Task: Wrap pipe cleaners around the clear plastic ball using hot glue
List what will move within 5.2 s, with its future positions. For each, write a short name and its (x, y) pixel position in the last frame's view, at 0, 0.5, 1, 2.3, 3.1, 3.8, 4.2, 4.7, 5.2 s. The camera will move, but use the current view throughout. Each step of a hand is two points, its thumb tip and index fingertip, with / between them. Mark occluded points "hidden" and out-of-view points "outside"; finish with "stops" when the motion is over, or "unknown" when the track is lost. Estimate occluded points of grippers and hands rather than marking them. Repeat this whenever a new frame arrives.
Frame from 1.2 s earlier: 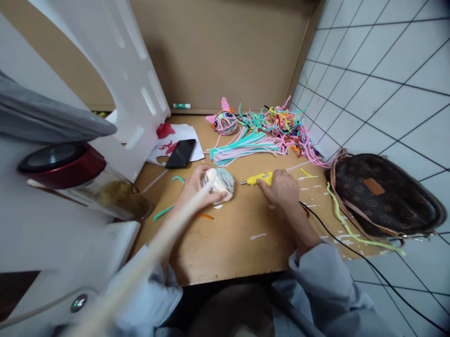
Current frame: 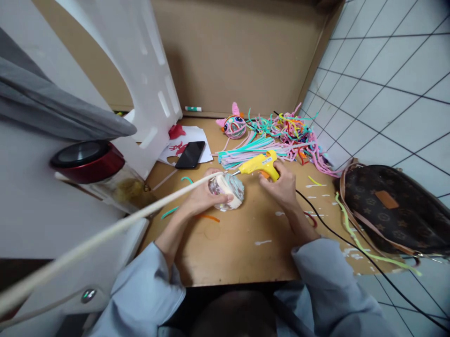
cream pipe cleaner: (120, 226) (121, 232) (119, 220) (118, 214) (119, 213) (120, 212) (120, 212) (122, 215) (173, 257)
yellow hot glue gun: (261, 164) (259, 166) (257, 166) (258, 166) (258, 166) (258, 167) (262, 165) (266, 177) (272, 179)
right hand: (261, 176)/(266, 173) (261, 175)/(264, 170) (261, 176)/(263, 173) (262, 174)/(266, 176) (263, 175)/(267, 177) (263, 175)/(267, 178) (264, 175)/(268, 175) (267, 182)/(273, 180) (226, 184)/(218, 182)

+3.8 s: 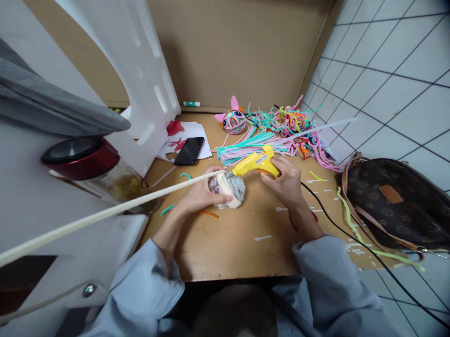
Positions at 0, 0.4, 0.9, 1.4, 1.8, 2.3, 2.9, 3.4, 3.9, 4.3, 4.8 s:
cream pipe cleaner: (116, 210) (116, 210) (117, 213) (170, 254) (308, 211) (322, 215) (325, 223) (325, 237) stops
yellow hot glue gun: (257, 162) (261, 160) (266, 172) (271, 175) stops
right hand: (262, 171)/(266, 174) (264, 170)/(267, 171) (267, 178)/(273, 176) (223, 180)/(216, 178) (242, 182)/(239, 182) (239, 188)/(236, 191) (238, 190)/(235, 195) stops

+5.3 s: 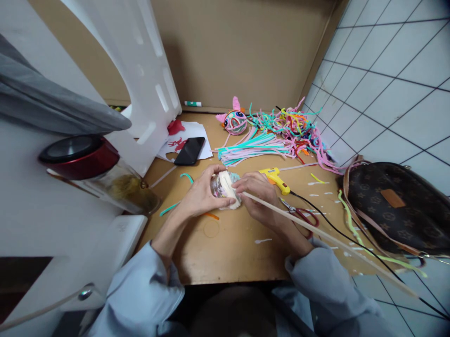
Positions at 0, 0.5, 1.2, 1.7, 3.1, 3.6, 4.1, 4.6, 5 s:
clear plastic ball: (226, 189) (226, 189) (226, 190) (227, 190) (224, 185) (221, 181) (221, 184) (225, 191) (226, 191)
cream pipe cleaner: (326, 237) (327, 237) (324, 236) (319, 234) hidden (106, 96) (108, 87) (193, 106) (211, 112)
left hand: (233, 199)/(225, 172) (234, 199)/(230, 176) (234, 198)/(231, 173) (235, 198)/(235, 175) (231, 193)/(221, 169) (221, 181)/(215, 166) (223, 184)/(217, 169) (231, 196)/(225, 177) (231, 199)/(224, 177)
right hand: (240, 193)/(237, 197) (239, 193)/(237, 196) (239, 193)/(236, 196) (239, 190)/(237, 195) (241, 186)/(237, 180) (240, 187)/(238, 177) (238, 191)/(237, 181) (235, 194)/(230, 183) (258, 173)/(254, 169)

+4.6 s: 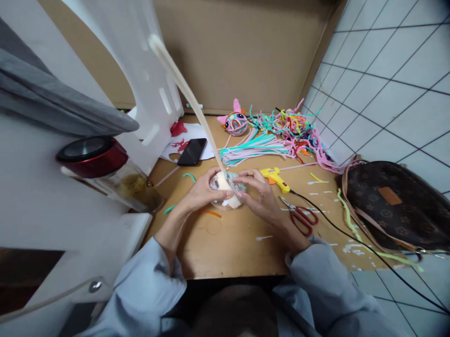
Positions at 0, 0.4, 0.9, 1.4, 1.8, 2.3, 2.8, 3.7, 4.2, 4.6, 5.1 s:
cream pipe cleaner: (196, 109) (213, 114) (201, 115) (194, 120) (197, 122) (200, 123) (197, 120) (193, 116) (193, 116) (197, 118) (198, 119)
yellow hot glue gun: (274, 177) (274, 177) (267, 174) (261, 164) (258, 166) stops
right hand: (236, 192)/(232, 181) (259, 172)/(255, 169) (267, 180)/(277, 177) (261, 174)/(269, 165) (260, 176)/(266, 168) stops

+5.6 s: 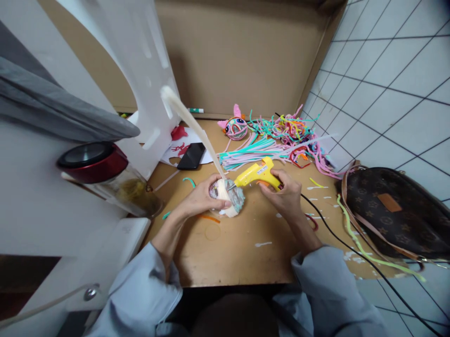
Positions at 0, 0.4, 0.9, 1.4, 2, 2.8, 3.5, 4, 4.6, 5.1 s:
cream pipe cleaner: (200, 132) (206, 128) (200, 121) (196, 119) (203, 125) (195, 121) (197, 123) (196, 122) (202, 120) (217, 118)
yellow hot glue gun: (258, 173) (259, 171) (258, 172) (258, 170) (259, 171) (258, 172) (258, 173) (257, 174) (267, 181) (268, 181)
right hand: (262, 182)/(266, 175) (261, 181)/(266, 174) (261, 182)/(265, 175) (260, 181)/(266, 174) (261, 181)/(266, 174) (261, 182)/(265, 175) (261, 182)/(265, 175) (259, 182)/(264, 175) (268, 185)/(275, 182) (222, 169)/(219, 145)

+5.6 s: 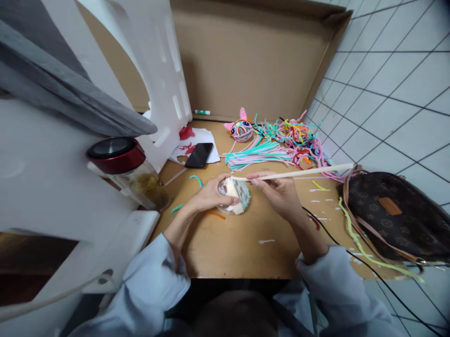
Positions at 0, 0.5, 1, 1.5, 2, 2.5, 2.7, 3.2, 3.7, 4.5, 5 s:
cream pipe cleaner: (292, 174) (298, 188) (292, 207) (287, 209) (284, 209) (283, 209) (282, 211) (280, 215) (278, 222) (281, 236) (280, 234)
left hand: (238, 201)/(234, 179) (238, 201)/(234, 179) (238, 202)/(234, 180) (238, 202)/(234, 179) (239, 202)/(234, 179) (240, 202)/(234, 179) (241, 201)/(235, 179) (241, 198)/(235, 178) (239, 187)/(235, 179) stops
right hand: (252, 179)/(246, 181) (258, 190)/(251, 192) (254, 198)/(245, 198) (252, 201)/(244, 202) (250, 202)/(242, 202) stops

